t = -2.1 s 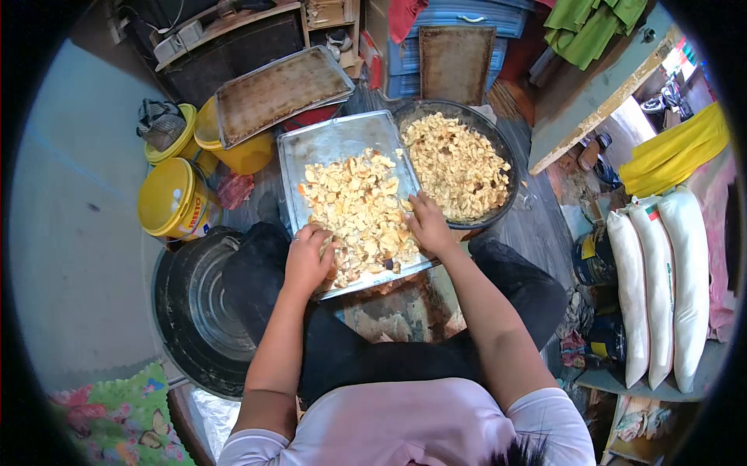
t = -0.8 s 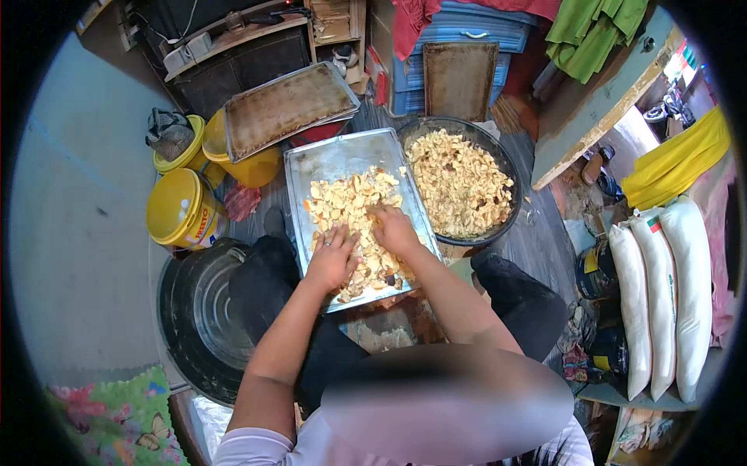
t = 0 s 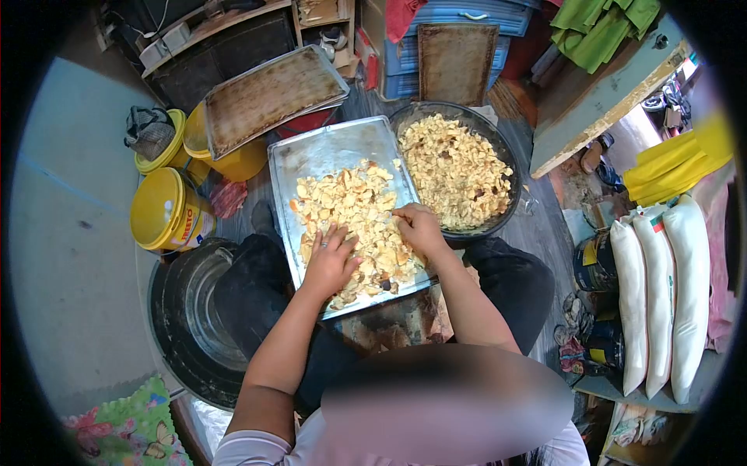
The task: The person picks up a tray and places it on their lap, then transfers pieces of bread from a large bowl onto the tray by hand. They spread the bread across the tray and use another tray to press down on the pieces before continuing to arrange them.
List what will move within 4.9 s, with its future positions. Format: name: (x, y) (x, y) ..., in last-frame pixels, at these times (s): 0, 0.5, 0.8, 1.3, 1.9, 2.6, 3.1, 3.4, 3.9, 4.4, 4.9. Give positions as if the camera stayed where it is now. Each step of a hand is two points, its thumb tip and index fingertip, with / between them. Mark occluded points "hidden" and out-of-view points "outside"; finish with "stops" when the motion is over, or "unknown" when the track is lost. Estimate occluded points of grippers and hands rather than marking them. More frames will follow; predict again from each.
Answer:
left hand: (359, 257)/(355, 236) (340, 247)/(335, 226) (308, 199)/(295, 180) (316, 229)/(307, 204) (291, 229)/(284, 219) (314, 238)/(303, 218) (318, 248)/(307, 225) (315, 244)/(304, 223) (352, 267)/(350, 244) (313, 218)/(302, 197) (323, 222)/(314, 201)
right hand: (401, 219)/(397, 212) (382, 217)/(383, 202) (374, 172)/(384, 150) (366, 218)/(367, 192) (335, 286)/(326, 258) (325, 310)/(304, 292) (366, 301)/(354, 269) (364, 293)/(355, 264) (360, 254)/(356, 223) (381, 229)/(382, 208) (377, 227)/(381, 201)

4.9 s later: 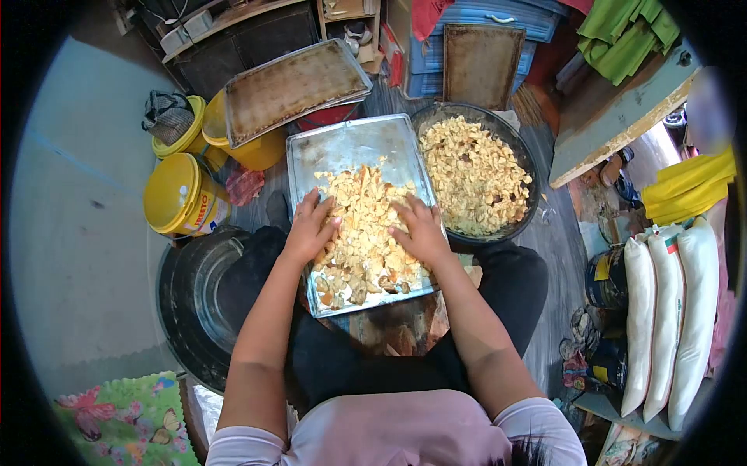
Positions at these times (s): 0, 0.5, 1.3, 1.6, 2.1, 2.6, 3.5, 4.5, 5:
left hand: (338, 218)/(330, 196) (355, 229)/(348, 204) (335, 214)/(332, 199) (342, 256)/(342, 250) (343, 282)/(347, 273) (322, 255)/(323, 245) (361, 299)/(360, 289) (395, 295)/(396, 265) (384, 226)/(382, 198)
right hand: (392, 226)/(398, 201) (375, 197)/(385, 168) (349, 218)/(343, 206) (352, 256)/(350, 241) (374, 239)/(374, 232) (338, 263)/(334, 255) (375, 292)/(373, 286) (410, 207)/(412, 199) (428, 180)/(431, 171)

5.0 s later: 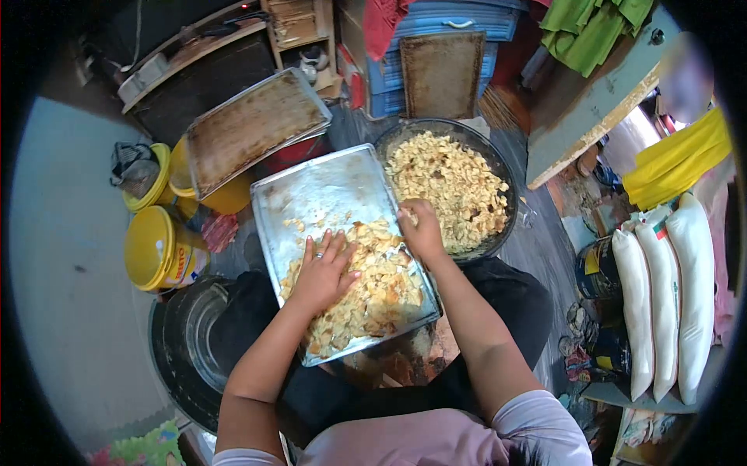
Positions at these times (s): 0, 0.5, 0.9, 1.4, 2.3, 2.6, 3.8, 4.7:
silver metal baking tray: (341, 252) (344, 230) (344, 224) (334, 240) (331, 255) stops
pile of bread pieces: (354, 285) (354, 285) (354, 285) (354, 285) (341, 266) (338, 265) (336, 262) (331, 264)
handful of bread pieces: hidden hidden (410, 212) (441, 171) (327, 190) (314, 200) hidden hidden
left hand: (359, 271)/(353, 242) (377, 258)/(376, 227) (365, 253)/(364, 219) (267, 211)/(265, 202) (288, 220)/(288, 206) (292, 226)/(291, 210) (290, 257)/(291, 239) (272, 257)/(271, 250)
right hand: (399, 214)/(401, 204) (393, 197)/(412, 176) (400, 220)/(402, 201) (427, 164)/(440, 146) (337, 198)/(329, 174) (328, 221)/(323, 193) (345, 204)/(349, 194) (282, 217)/(280, 207)

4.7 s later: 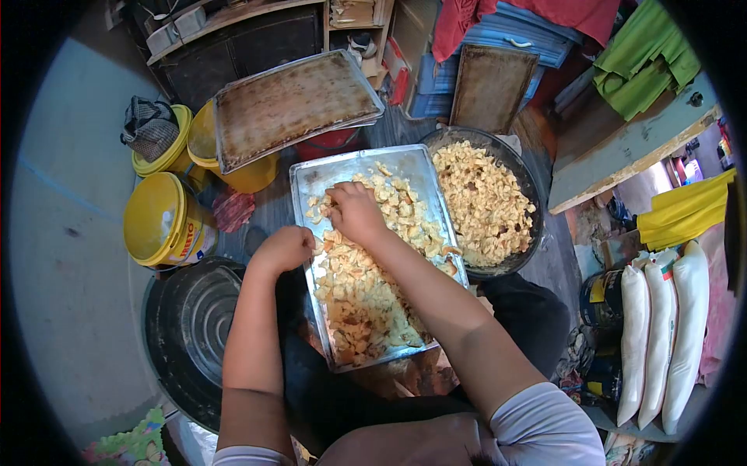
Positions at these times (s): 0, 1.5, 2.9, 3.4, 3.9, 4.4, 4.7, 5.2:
silver metal baking tray: (376, 253) (387, 238) (377, 250) stops
pile of bread pieces: (373, 266) (395, 252) (364, 265) (358, 268) (373, 254) (378, 256) stops
handful of bread pieces: hidden (455, 246) (338, 182) (337, 184) (368, 175) (353, 179) hidden hidden
left hand: (309, 250)/(308, 243) (411, 275)/(416, 244) (324, 206)/(313, 179) (330, 198)/(322, 168) (346, 198)/(341, 172) (329, 186)/(325, 171) (337, 185)/(332, 166) (369, 210)/(366, 192)
right hand: (329, 208)/(328, 197) (443, 243)/(469, 232) (335, 193)/(336, 162) (331, 181)/(337, 166) (394, 166)/(393, 155) (369, 165)/(367, 147) (404, 167)/(405, 148) (413, 167)/(417, 157)

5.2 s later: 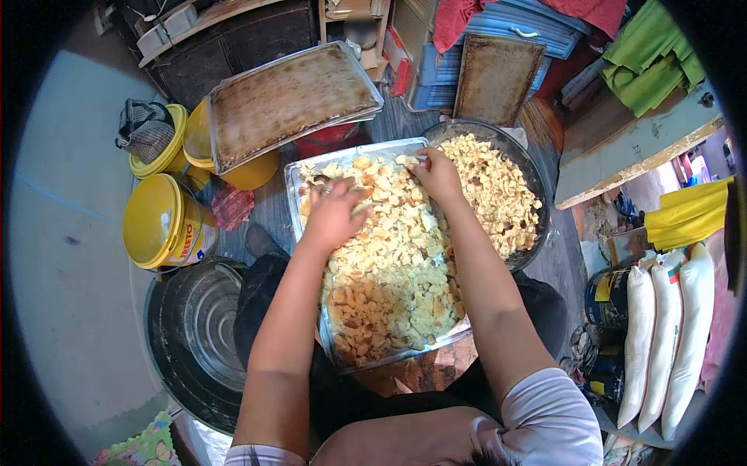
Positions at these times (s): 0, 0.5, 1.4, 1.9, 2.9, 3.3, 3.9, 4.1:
handful of bread pieces: hidden hidden hidden hidden hidden (464, 226) (479, 224) (480, 185)
left hand: (366, 212)/(363, 193) (362, 224)/(357, 209) (340, 201)/(341, 192) (332, 184)/(327, 177) (339, 199)/(334, 180) (383, 239)/(383, 214) (321, 205)/(315, 189) (314, 214)/(306, 198)
right hand: (413, 164)/(418, 154) (430, 168)/(429, 160) (342, 205)/(337, 185) (403, 176)/(402, 161) (393, 162)/(392, 153) (455, 220)/(467, 209) (472, 217)/(475, 209) (473, 184)/(477, 170)

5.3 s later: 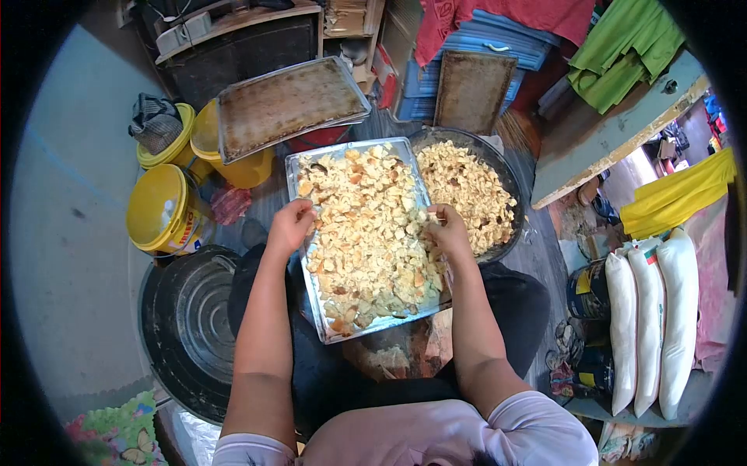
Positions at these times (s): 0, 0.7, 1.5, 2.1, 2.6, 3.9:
left hand: (313, 210)/(307, 203) (313, 206)/(309, 199) (313, 206)/(308, 198) (309, 205)/(305, 200) (310, 206)/(304, 199) (356, 220)/(348, 193)
right hand: (424, 225)/(429, 213) (436, 215)/(442, 205) (411, 226)/(409, 209) (417, 175)/(416, 164) (411, 205)/(414, 186) (447, 168)/(454, 160)

